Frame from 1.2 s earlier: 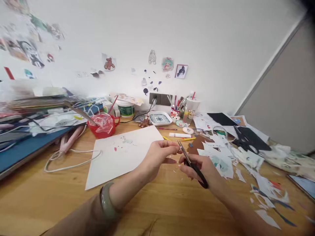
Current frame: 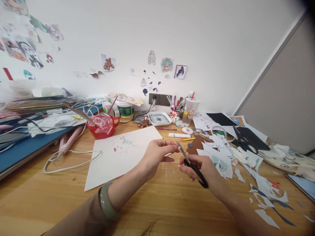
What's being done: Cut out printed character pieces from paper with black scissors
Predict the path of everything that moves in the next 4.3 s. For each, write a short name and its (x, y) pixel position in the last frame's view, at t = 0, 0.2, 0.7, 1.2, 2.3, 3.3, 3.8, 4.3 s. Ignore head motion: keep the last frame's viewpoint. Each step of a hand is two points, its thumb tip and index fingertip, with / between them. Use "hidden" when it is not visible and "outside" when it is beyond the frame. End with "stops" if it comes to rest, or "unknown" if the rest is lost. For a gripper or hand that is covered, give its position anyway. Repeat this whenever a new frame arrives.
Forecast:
black scissors: (192, 166) (192, 166) (192, 166) (196, 158) (198, 156) (238, 146) (226, 152) (223, 152)
brown bear cutout: (144, 123) (144, 123) (144, 123) (144, 123) (144, 123) (144, 123) (148, 120) (144, 116)
right hand: (178, 166)/(182, 168) (179, 166)/(182, 168) (180, 166)/(182, 168) (183, 154)/(186, 162) (186, 153)/(188, 159) (223, 144)/(226, 139) (216, 149)/(216, 146) (214, 151)/(214, 146)

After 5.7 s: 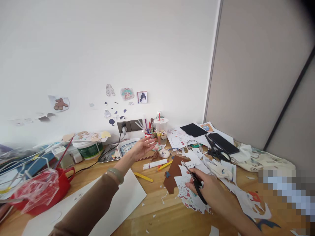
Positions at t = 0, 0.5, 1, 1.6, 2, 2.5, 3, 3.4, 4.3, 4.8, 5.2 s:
black scissors: (195, 182) (194, 185) (192, 187) (192, 189) (191, 191) stops
brown bear cutout: (155, 155) (153, 153) (154, 154) (155, 154) (154, 150) (152, 149) (153, 146) (156, 142) stops
left hand: (151, 146)/(154, 137) (153, 148)/(154, 148) unknown
right hand: (189, 181)/(187, 177) (189, 185)/(185, 176) (188, 188)/(184, 180) (188, 190)/(184, 181) (188, 191)/(183, 182) (188, 192)/(183, 183) (188, 194)/(183, 185) (188, 194)/(182, 184) (187, 194)/(182, 187) stops

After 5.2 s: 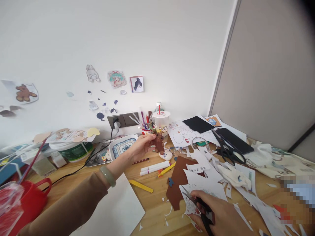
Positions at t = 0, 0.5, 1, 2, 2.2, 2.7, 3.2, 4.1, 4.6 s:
brown bear cutout: (158, 144) (156, 135) (157, 139) (157, 139) (156, 140) hidden hidden hidden hidden
round white character badge: (166, 155) (166, 155) (166, 155) (166, 155) (166, 155) (165, 154) (174, 157) stops
left hand: (157, 135)/(161, 138) (153, 131)/(153, 132) (155, 137)/(154, 135) (155, 136)/(155, 133) (155, 136)/(154, 134) (160, 153)/(165, 149) (164, 145)/(164, 143) (177, 145)/(177, 143) unknown

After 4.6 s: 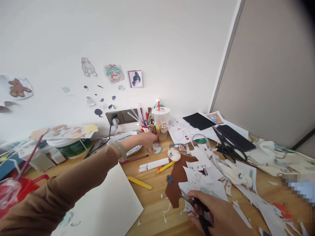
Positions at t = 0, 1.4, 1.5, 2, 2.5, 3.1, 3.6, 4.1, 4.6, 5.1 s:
round teal character badge: (156, 149) (163, 141) (157, 141) (159, 143) (161, 146) (157, 139) (154, 139) (154, 139) (156, 141) (159, 142)
right hand: (198, 214)/(188, 203) (197, 215)/(187, 205) (197, 216)/(187, 205) (198, 216)/(188, 205) (199, 218)/(189, 209) (197, 215)/(188, 205) (198, 219)/(189, 211) (198, 220)/(187, 208) (199, 219)/(188, 208) (199, 218)/(189, 211)

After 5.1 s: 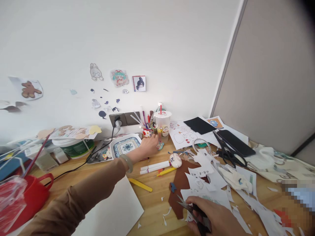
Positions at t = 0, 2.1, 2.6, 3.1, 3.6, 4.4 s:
black scissors: (195, 214) (216, 185) (219, 185) (243, 170) (242, 185) outside
paper sheet with teal character print: (207, 199) (207, 199) (207, 199) (218, 175) (219, 168) (102, 150)
right hand: (198, 222)/(189, 214) (215, 187)/(213, 180) (216, 186)/(213, 179) (235, 173)/(235, 163) (247, 185)/(242, 168) outside

